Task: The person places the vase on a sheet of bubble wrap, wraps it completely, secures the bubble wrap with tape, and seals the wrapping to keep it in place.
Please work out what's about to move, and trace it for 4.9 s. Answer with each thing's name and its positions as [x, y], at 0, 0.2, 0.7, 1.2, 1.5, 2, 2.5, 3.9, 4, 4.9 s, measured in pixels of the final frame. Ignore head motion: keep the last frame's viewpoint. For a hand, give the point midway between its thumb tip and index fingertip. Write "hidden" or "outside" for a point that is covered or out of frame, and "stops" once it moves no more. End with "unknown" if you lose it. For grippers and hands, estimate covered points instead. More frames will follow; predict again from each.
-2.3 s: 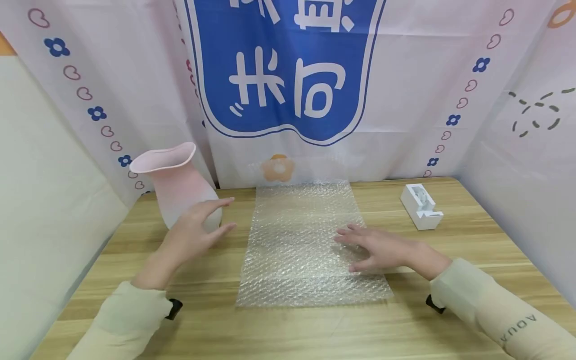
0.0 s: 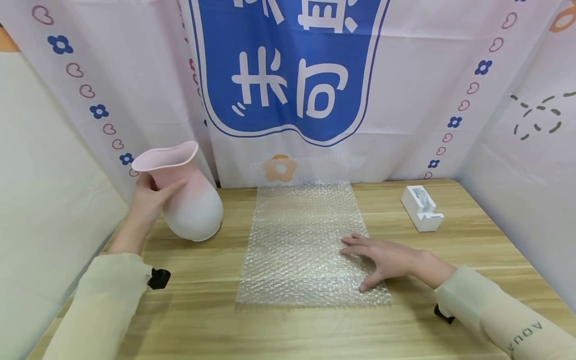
pink and white vase: [185, 196] [186, 196] [186, 196] [185, 195] [187, 193] [192, 194] [193, 196] [229, 203] [232, 204] [257, 216]
left hand: [168, 169] [172, 166] [173, 163] [172, 163] [172, 160] [175, 161] [173, 164] [209, 172] [212, 174] [232, 188]

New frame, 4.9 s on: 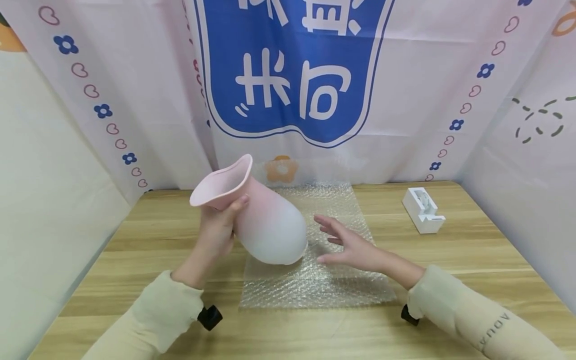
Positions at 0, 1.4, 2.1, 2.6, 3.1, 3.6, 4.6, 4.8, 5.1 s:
pink and white vase: [260, 216] [292, 226] [309, 233] [316, 238] [317, 244] [318, 248] [320, 254] stops
left hand: [235, 189] [249, 196] [254, 216] [259, 223] [264, 238] [260, 247] [263, 251] [262, 251] [262, 243]
right hand: [308, 237] [317, 232] [337, 233] [344, 231] [349, 227] [347, 231] stops

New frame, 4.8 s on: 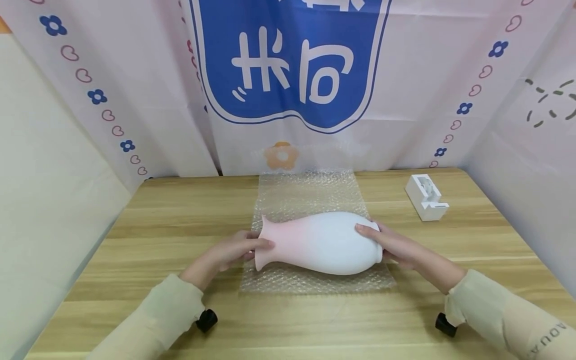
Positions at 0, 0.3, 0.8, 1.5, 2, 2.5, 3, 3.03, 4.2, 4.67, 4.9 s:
left hand: [261, 240] [261, 232] [270, 234] [285, 258] [286, 268] [284, 250] [285, 242] [285, 241] [286, 237] stops
right hand: [350, 223] [351, 222] [348, 219] [346, 230] [350, 258] [351, 260] [348, 248] [347, 248] [347, 242] stops

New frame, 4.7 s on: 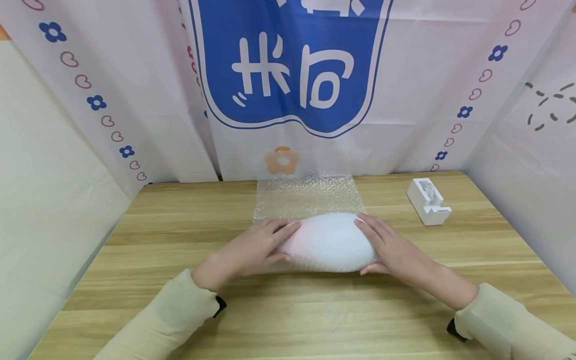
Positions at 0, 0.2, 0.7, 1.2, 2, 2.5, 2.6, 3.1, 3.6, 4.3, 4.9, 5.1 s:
left hand: [289, 241] [288, 241] [287, 243] [285, 243] [299, 249] [297, 245] [297, 243] [297, 242] [299, 243] [299, 243] [298, 237] [297, 234]
right hand: [350, 248] [350, 248] [347, 247] [338, 248] [336, 244] [334, 244] [334, 244] [331, 245] [330, 244] [330, 243] [328, 237] [328, 234]

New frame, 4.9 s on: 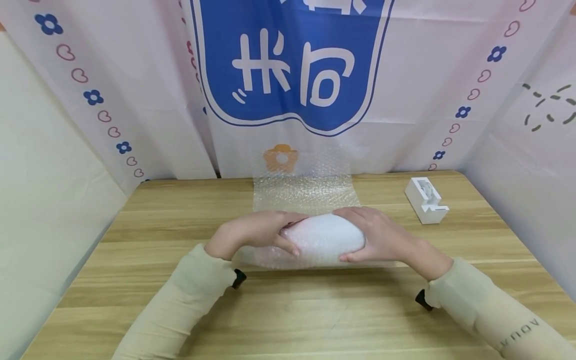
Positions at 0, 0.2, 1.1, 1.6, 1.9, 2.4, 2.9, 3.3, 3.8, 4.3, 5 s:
left hand: [298, 235] [297, 232] [306, 236] [307, 230] [307, 228] [309, 227] [309, 227] [308, 224] [307, 224] stops
right hand: [327, 235] [327, 232] [326, 226] [326, 224] [325, 222] [325, 222] [326, 220] [320, 226] stops

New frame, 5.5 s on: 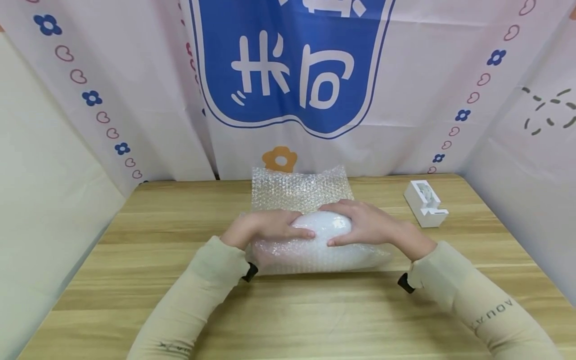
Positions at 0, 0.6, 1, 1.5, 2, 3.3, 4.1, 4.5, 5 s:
left hand: [304, 229] [305, 230] [305, 228] [302, 218] [299, 220] [294, 236] stops
right hand: [315, 226] [313, 229] [313, 227] [312, 222] [314, 219] [314, 210] [330, 229] stops

